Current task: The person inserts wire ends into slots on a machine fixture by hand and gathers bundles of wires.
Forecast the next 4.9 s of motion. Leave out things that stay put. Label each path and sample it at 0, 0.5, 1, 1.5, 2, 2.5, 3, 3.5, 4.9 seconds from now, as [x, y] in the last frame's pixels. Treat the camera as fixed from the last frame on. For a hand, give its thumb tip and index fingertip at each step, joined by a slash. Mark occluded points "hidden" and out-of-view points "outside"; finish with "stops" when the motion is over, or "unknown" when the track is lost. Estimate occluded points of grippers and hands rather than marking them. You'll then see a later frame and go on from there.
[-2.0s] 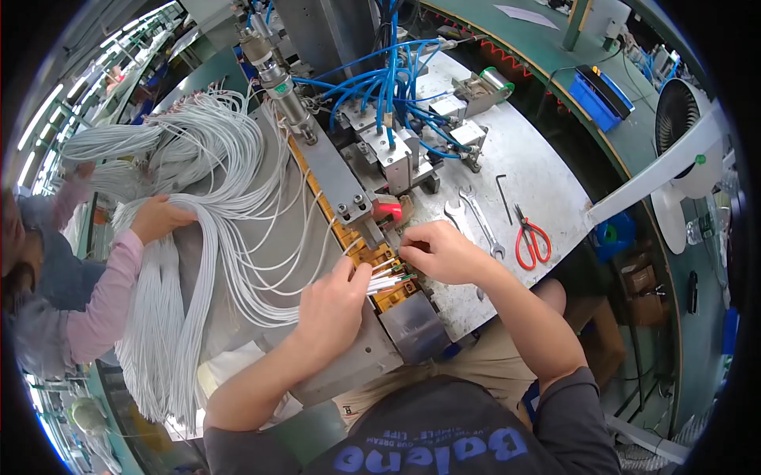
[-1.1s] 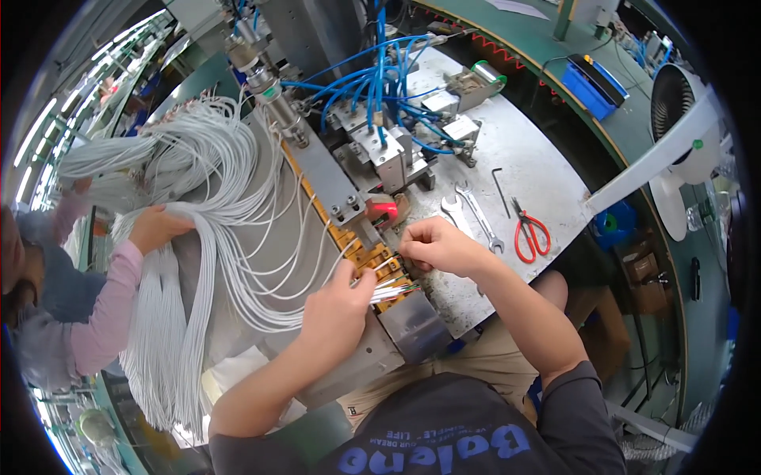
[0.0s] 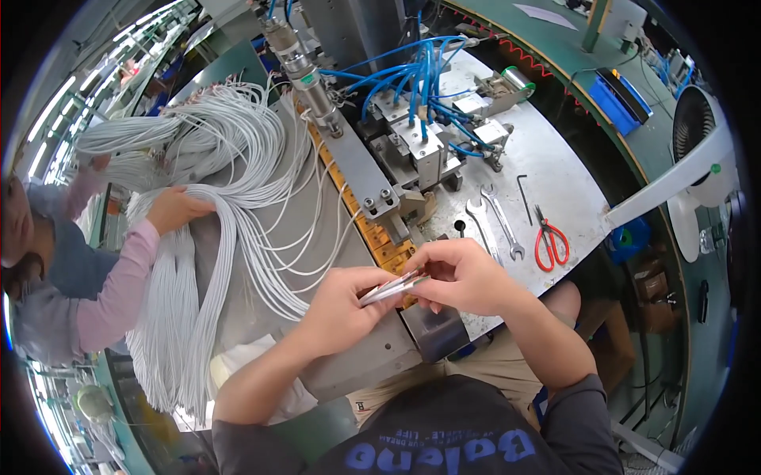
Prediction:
small bunch of white cables with stripped ends: [271, 296] [278, 300] [280, 301] [272, 309] [278, 311] [274, 297] [267, 293] [276, 296] [279, 304]
left hand: [399, 297]/[400, 288] [391, 302]/[405, 286] [404, 300]/[407, 293] [378, 280]/[385, 268] [378, 297]/[388, 279] [387, 291]/[394, 276] [371, 269]/[378, 276] [397, 284]/[397, 276] [407, 288]/[407, 283]
right hand: [412, 287]/[409, 284] [411, 286]/[411, 288] [416, 289]/[418, 288] [427, 250]/[433, 259] [423, 249]/[430, 259] [386, 281]/[381, 236] [400, 298]/[402, 290] [413, 287]/[412, 285] [418, 284]/[416, 278]

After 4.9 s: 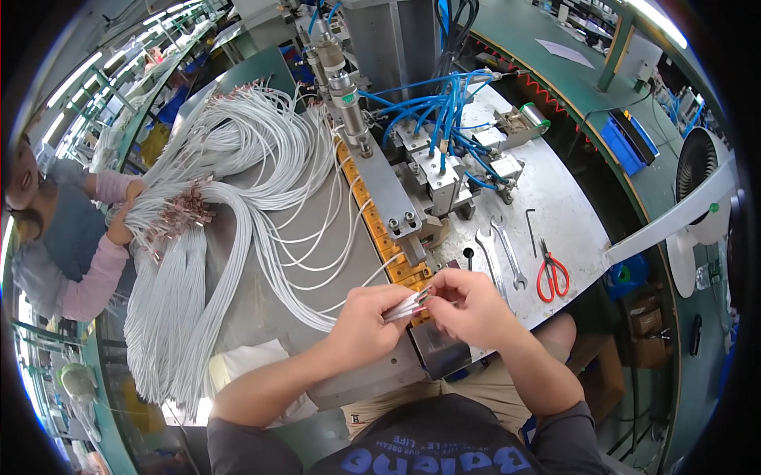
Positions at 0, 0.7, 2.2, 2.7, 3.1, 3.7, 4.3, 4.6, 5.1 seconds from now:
left hand: [419, 304]/[419, 299] [419, 309]/[422, 307] [396, 281]/[400, 284] [416, 311]/[410, 323] [422, 312]/[419, 319] [417, 318]/[416, 316] [400, 299]/[398, 293] [399, 291]/[410, 280] [411, 287]/[412, 281]
right hand: [430, 301]/[428, 296] [426, 301]/[428, 301] [441, 280]/[437, 279] [434, 303]/[432, 303] [429, 302]/[428, 303] [436, 306]/[440, 308] [439, 269]/[442, 279] [454, 252]/[453, 261] [431, 296]/[430, 295]

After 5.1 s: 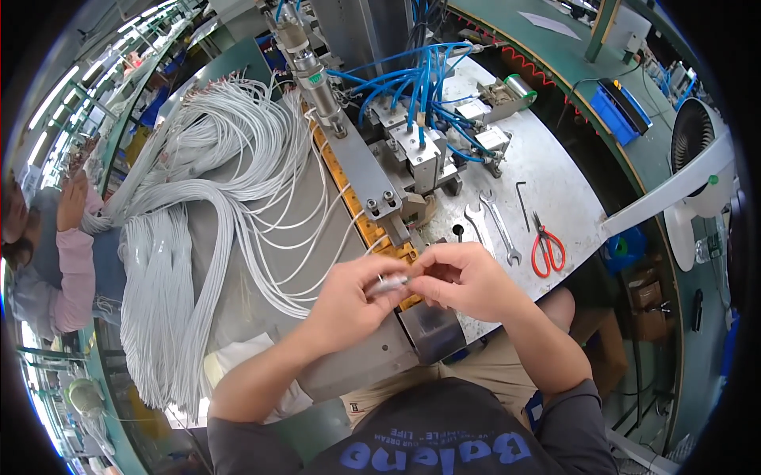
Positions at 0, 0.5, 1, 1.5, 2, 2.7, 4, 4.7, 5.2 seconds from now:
left hand: [396, 273]/[398, 266] [410, 296]/[410, 297] [403, 294]/[406, 287] [410, 297]/[413, 295] [390, 283]/[391, 274] [389, 293]/[395, 278] [407, 323]/[399, 331] [404, 284]/[411, 297] [395, 300]/[399, 309]
right hand: [418, 281]/[417, 280] [420, 285]/[417, 283] [416, 287]/[417, 286] [421, 292]/[423, 291] [433, 257]/[438, 267] [431, 249]/[439, 261] [227, 100]/[231, 93] [441, 274]/[431, 265] [424, 256]/[424, 258]

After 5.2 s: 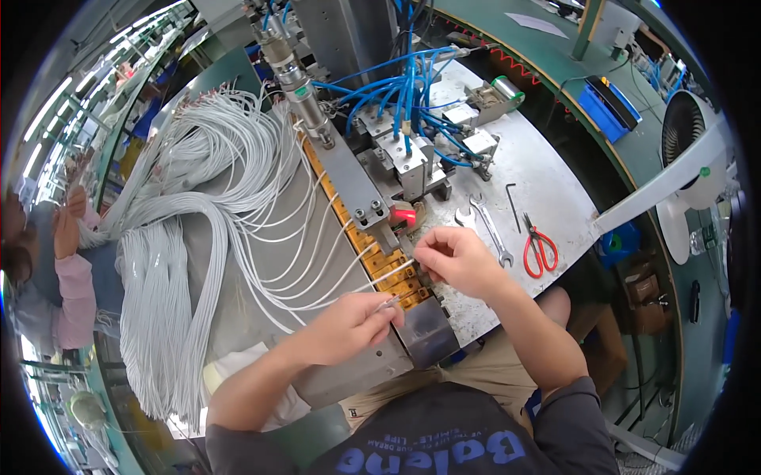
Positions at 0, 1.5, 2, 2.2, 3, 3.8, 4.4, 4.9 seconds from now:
left hand: [388, 307]/[393, 314] [393, 303]/[395, 298] [374, 287]/[376, 281] [374, 293]/[382, 281] [385, 293]/[392, 279] [399, 296]/[401, 291] [395, 300]/[401, 292] [375, 284]/[377, 276]
right hand: [416, 262]/[416, 263] [419, 288]/[424, 292] [422, 259]/[426, 262] [426, 258]/[433, 263] [424, 268]/[422, 269] [416, 287]/[415, 286] [405, 290]/[409, 291] [420, 257]/[426, 268]

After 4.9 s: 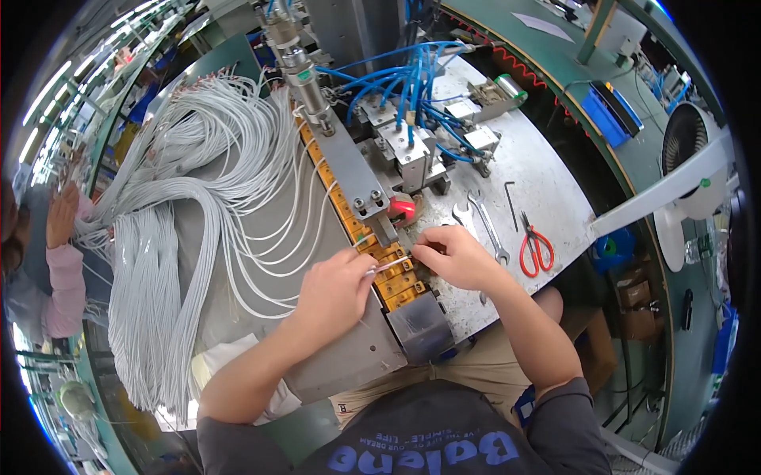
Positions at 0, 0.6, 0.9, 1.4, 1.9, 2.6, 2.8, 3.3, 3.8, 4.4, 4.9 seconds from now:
small bunch of white cables with stripped ends: [253, 310] [260, 304] [262, 296] [267, 305] [263, 297] [254, 307] [259, 307] [258, 304] [263, 298] stops
left hand: [371, 277]/[374, 269] [379, 283]/[388, 272] [379, 272]/[385, 262] [394, 293]/[398, 286] [391, 297]/[397, 290] [367, 280]/[372, 269] [366, 290]/[376, 278] [378, 285]/[381, 272] [395, 296]/[395, 292] stops
right hand: [418, 251]/[422, 263] [419, 265]/[420, 269] [409, 270]/[407, 269] [410, 281]/[409, 281] [401, 288]/[405, 288] [416, 251]/[419, 262] [414, 251]/[417, 263] [398, 280]/[397, 271] [412, 289]/[409, 285] [410, 288]/[413, 289] [420, 279]/[423, 285]

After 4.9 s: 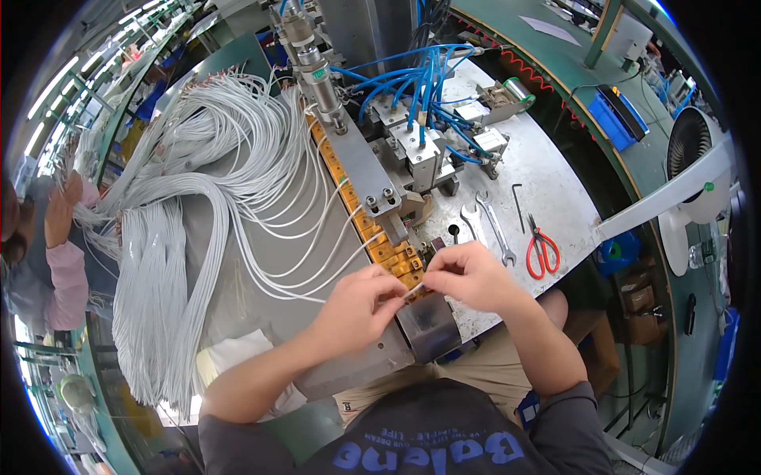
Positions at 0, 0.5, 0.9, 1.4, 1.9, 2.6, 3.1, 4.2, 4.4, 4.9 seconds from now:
bunch of white cables with copper-colored tips: [287, 160] [287, 160] [287, 160] [287, 160] [293, 139] [308, 138] [265, 135] [259, 134] stops
left hand: [399, 297]/[404, 290] [381, 278]/[382, 270] [382, 289]/[389, 274] [311, 156]/[301, 180] [298, 101]/[293, 100] [289, 86]/[278, 70] [206, 127]/[196, 128] [238, 223]/[238, 219] [230, 227]/[239, 217] [232, 225]/[234, 224]
right hand: [429, 279]/[432, 284] [425, 250]/[428, 260] [427, 245]/[432, 257] [421, 325]/[425, 330] [413, 324]/[412, 326] [417, 324]/[413, 323] [409, 310]/[407, 310] [238, 198]/[229, 208] [237, 201]/[231, 211] [240, 206]/[237, 214]

